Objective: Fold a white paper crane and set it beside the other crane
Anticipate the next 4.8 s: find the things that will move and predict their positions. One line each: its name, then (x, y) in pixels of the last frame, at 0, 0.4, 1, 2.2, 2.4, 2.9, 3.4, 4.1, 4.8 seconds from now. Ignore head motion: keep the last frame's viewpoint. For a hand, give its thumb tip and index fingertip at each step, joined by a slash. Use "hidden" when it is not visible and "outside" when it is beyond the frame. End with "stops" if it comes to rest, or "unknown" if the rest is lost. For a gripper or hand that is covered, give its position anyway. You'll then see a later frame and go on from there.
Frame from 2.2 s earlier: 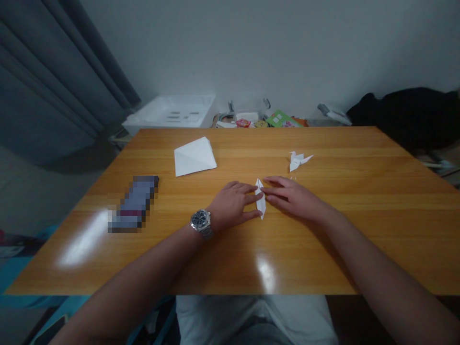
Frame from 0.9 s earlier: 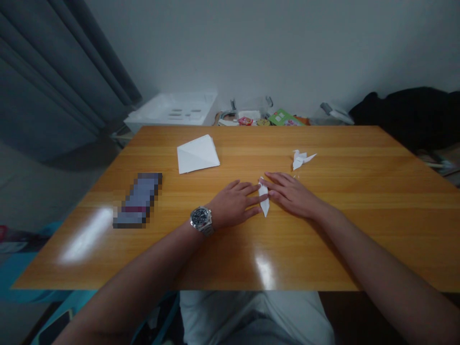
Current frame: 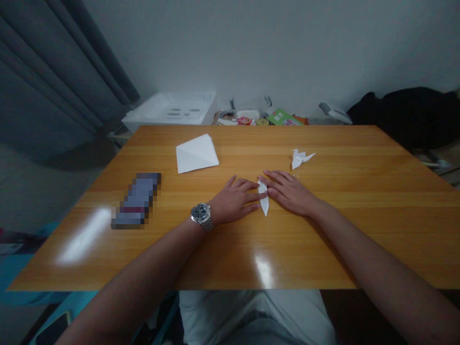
left hand: (259, 206)/(268, 196) (260, 198)/(265, 196) (260, 199)/(261, 188) (262, 197)/(261, 193) (262, 197)/(259, 196) (261, 195)/(260, 196) stops
right hand: (269, 191)/(260, 179) (272, 194)/(264, 194) (269, 196)/(262, 197) (269, 195)/(262, 196) (267, 196)/(261, 195) (268, 194)/(266, 197) (266, 194)/(264, 195) stops

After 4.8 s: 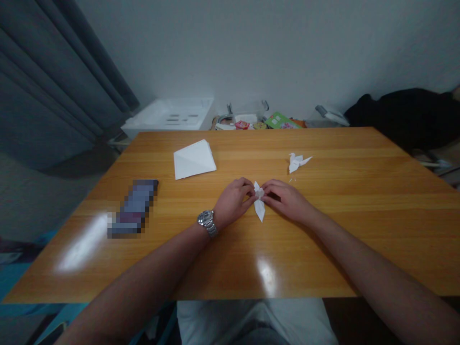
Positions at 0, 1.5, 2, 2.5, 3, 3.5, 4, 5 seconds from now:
partly folded white paper crane: (259, 200) (254, 197) (254, 191) (255, 190) (255, 190) (255, 191) (255, 190) hidden
left hand: (258, 197)/(255, 199) (254, 192)/(254, 192) (256, 200)/(258, 193) (258, 208)/(258, 194) (261, 211)/(258, 194) (262, 209)/(258, 194) (256, 206)/(257, 191) (256, 205)/(255, 197)
right hand: (262, 198)/(260, 199) (260, 198)/(254, 191) (264, 198)/(256, 189) (264, 199)/(257, 190) (263, 200)/(257, 188) (261, 205)/(252, 189) (260, 205)/(252, 187) (257, 206)/(250, 187)

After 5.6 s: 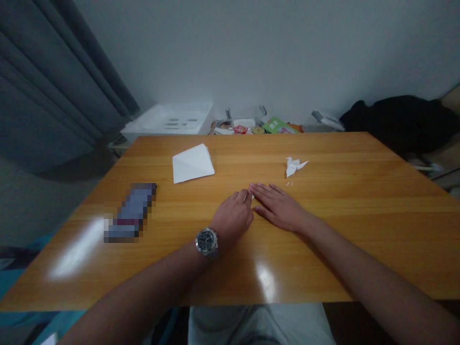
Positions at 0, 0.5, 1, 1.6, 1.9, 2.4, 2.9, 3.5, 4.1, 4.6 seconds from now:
partly folded white paper crane: (252, 196) (251, 196) (251, 195) (251, 194) (252, 194) (254, 199) (255, 198) (257, 205) (257, 207) (259, 208)
left hand: (251, 208)/(252, 196) (251, 209)/(253, 198) (250, 209)/(253, 199) (250, 209)/(255, 200) (255, 205)/(255, 201) (252, 202)/(252, 199) (256, 201)/(254, 201) (254, 204)/(262, 202) (259, 209)/(255, 204) (256, 206)/(256, 195)
right hand: (256, 209)/(249, 190) (256, 209)/(248, 190) (256, 206)/(253, 186) (256, 206)/(253, 186) (257, 206)/(252, 187) (261, 204)/(254, 196) (263, 199)/(258, 198) (265, 194)/(261, 195) (263, 200)/(258, 198) (263, 203)/(256, 201)

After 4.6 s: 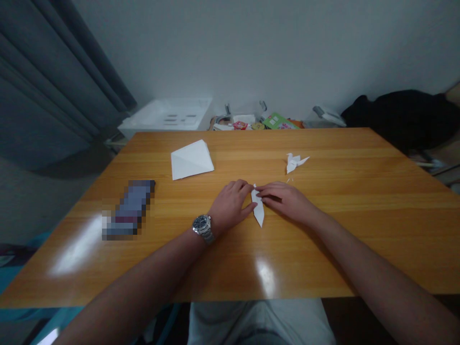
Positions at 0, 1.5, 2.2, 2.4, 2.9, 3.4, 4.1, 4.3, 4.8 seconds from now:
partly folded white paper crane: (258, 205) (256, 198) (255, 191) stops
left hand: (256, 203)/(256, 191) (256, 201)/(254, 199) (254, 199)/(253, 199) (255, 197)/(253, 198) (256, 197)/(252, 197) (254, 196)/(251, 199) (252, 195)/(252, 193) (252, 193)/(252, 192) (258, 200)/(252, 194)

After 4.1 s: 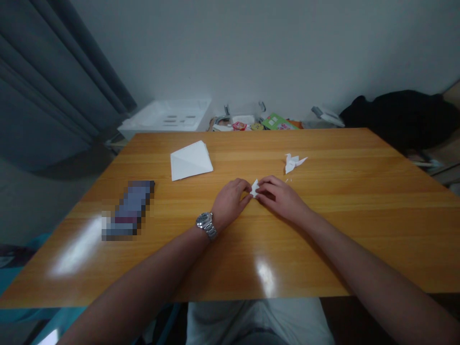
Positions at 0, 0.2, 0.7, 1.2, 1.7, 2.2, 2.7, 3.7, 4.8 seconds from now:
left hand: (251, 195)/(251, 193) (251, 194)/(251, 193) (257, 200)/(251, 194) (250, 198)/(250, 195) (250, 199)/(252, 197) (253, 200)/(253, 198) (257, 212)/(258, 198) (255, 211)/(257, 197) (252, 199)/(252, 197)
right hand: (259, 196)/(256, 194) (260, 199)/(255, 195) (259, 201)/(252, 195) (263, 198)/(257, 197) (262, 195)/(258, 195) (262, 194)/(259, 196) (265, 198)/(258, 196) (260, 205)/(254, 186) (260, 199)/(256, 199)

